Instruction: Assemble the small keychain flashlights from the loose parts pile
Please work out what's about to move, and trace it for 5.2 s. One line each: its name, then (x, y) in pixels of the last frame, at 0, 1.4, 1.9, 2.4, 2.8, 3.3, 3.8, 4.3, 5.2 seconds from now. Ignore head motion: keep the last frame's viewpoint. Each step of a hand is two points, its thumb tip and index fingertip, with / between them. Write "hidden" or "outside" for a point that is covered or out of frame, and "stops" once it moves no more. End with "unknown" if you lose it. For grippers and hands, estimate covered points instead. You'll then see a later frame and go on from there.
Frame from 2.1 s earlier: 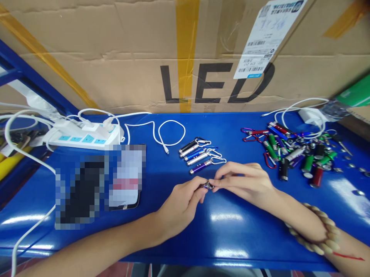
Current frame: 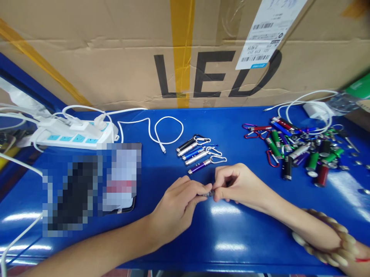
purple flashlight body: (202, 194) (200, 183) (203, 188) (198, 184) (194, 184) (198, 181) (199, 180) (200, 186) (199, 188)
left hand: (204, 192)/(213, 195) (199, 182)/(208, 189) (203, 188)/(212, 190) (201, 184)/(208, 187) (203, 183)/(209, 182) (202, 181)/(211, 179) (201, 180)/(209, 182) (200, 185)/(209, 188) (202, 187)/(206, 192)
right hand: (206, 200)/(217, 196) (217, 184)/(212, 183) (210, 190)/(214, 190) (208, 186)/(211, 185) (207, 182)/(210, 183) (207, 181)/(213, 188) (211, 182)/(209, 178) (209, 186)/(211, 185) (207, 188)/(213, 189)

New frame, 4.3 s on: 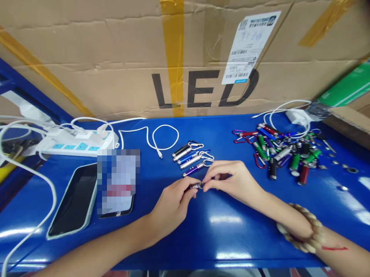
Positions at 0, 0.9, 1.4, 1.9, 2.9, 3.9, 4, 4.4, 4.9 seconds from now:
left hand: (194, 186)/(202, 188) (195, 188)/(199, 192) (195, 186)/(200, 189) (196, 186)/(202, 175) (197, 181)/(203, 177) (199, 187)/(205, 182) stops
right hand: (200, 186)/(203, 186) (199, 188)/(204, 189) (200, 187)/(203, 187) (201, 185)/(203, 183) (277, 137)/(274, 134) (301, 139)/(306, 136) (300, 137)/(306, 135) (295, 142)/(303, 144) (282, 144)/(290, 143)

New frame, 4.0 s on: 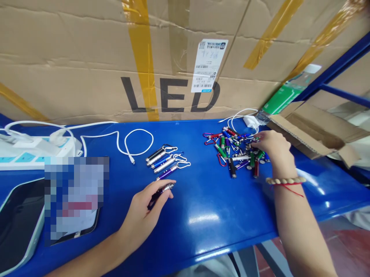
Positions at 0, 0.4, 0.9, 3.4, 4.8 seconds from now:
right hand: (251, 139)/(255, 136) (248, 143)/(254, 144) (239, 145)/(246, 143) (264, 138)/(268, 141) (240, 133)/(246, 143)

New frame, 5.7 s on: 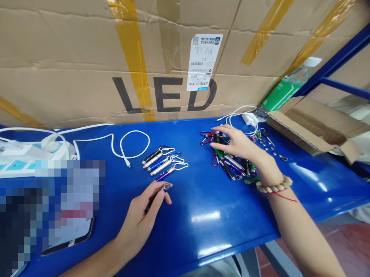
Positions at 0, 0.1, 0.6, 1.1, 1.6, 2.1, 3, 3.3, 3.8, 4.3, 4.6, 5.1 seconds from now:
purple flashlight body: (157, 194) (158, 194) (158, 192) (155, 194) (159, 198) (161, 196) (160, 195) (160, 194) (145, 188) (143, 192) (147, 192) (149, 195)
purple carabiner with end cap: (205, 134) (205, 134) (209, 136) (207, 139) (207, 142) (209, 144) (207, 145) (206, 146) (181, 157) (161, 192) (164, 194) (164, 192)
red carabiner: (205, 142) (205, 142) (205, 142) (207, 145) (207, 147) (207, 149) (197, 152) stops
left hand: (165, 189)/(171, 188) (165, 189)/(171, 187) (162, 188)/(168, 191) (165, 193)/(163, 191) (173, 202)/(165, 197) (169, 194)/(172, 195) (168, 192)/(172, 193) (168, 193)/(172, 193) (151, 183)/(157, 196) (155, 185)/(147, 196) (156, 186)/(149, 195) (158, 188)/(152, 198)
right hand: (212, 143)/(212, 130) (204, 147)/(204, 131) (216, 142)/(212, 139) (211, 140)/(209, 140) (212, 143)/(213, 142) (213, 146)/(214, 146) (212, 142)/(211, 139) (207, 151)/(207, 148) (187, 157)/(182, 152) (165, 198)/(155, 188) (165, 199)/(159, 187) (165, 198)/(160, 192)

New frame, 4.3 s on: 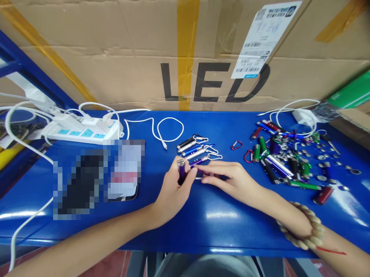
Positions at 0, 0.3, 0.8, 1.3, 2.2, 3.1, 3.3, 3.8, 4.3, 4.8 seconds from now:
purple flashlight body: (182, 171) (184, 172) (186, 175) (195, 174) (198, 169) (199, 160) stops
purple carabiner with end cap: (199, 175) (201, 177) (202, 175) (209, 160) (215, 164) (215, 157) stops
left hand: (194, 167)/(187, 175) (194, 168)/(188, 175) (197, 170)/(191, 178) (198, 171)/(201, 177) (196, 170)/(201, 161) (202, 183)/(213, 180) (202, 180)/(213, 184) (200, 176)/(210, 183) stops
right hand: (203, 180)/(193, 169) (203, 182)/(195, 170) (204, 180)/(197, 175) (215, 167)/(205, 156) (219, 159)/(211, 161) (248, 137)/(256, 138) (251, 156)/(262, 149) (256, 151)/(246, 146) (261, 141)/(250, 140) (243, 139)/(245, 142)

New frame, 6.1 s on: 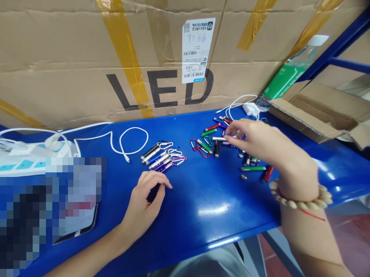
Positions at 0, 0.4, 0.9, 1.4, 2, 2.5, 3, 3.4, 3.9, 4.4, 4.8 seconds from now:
green flashlight body: (205, 146) (205, 146) (205, 146) (209, 142) (214, 138) (189, 158) (149, 185) (149, 183) stops
left hand: (163, 182)/(169, 190) (161, 181)/(168, 187) (162, 181)/(168, 188) (161, 182)/(167, 189) (161, 183)/(169, 190) (165, 186)/(167, 173) (158, 181)/(166, 185) (159, 177)/(164, 187) stops
right hand: (225, 137)/(227, 136) (246, 174)/(244, 157) (217, 146)/(215, 138) (211, 150)/(212, 149) (217, 142)/(220, 137) (192, 164)/(191, 157) (214, 135)/(213, 134) (270, 135)/(272, 132) (266, 142)/(261, 141) (259, 135)/(258, 131) (252, 140)/(252, 137)

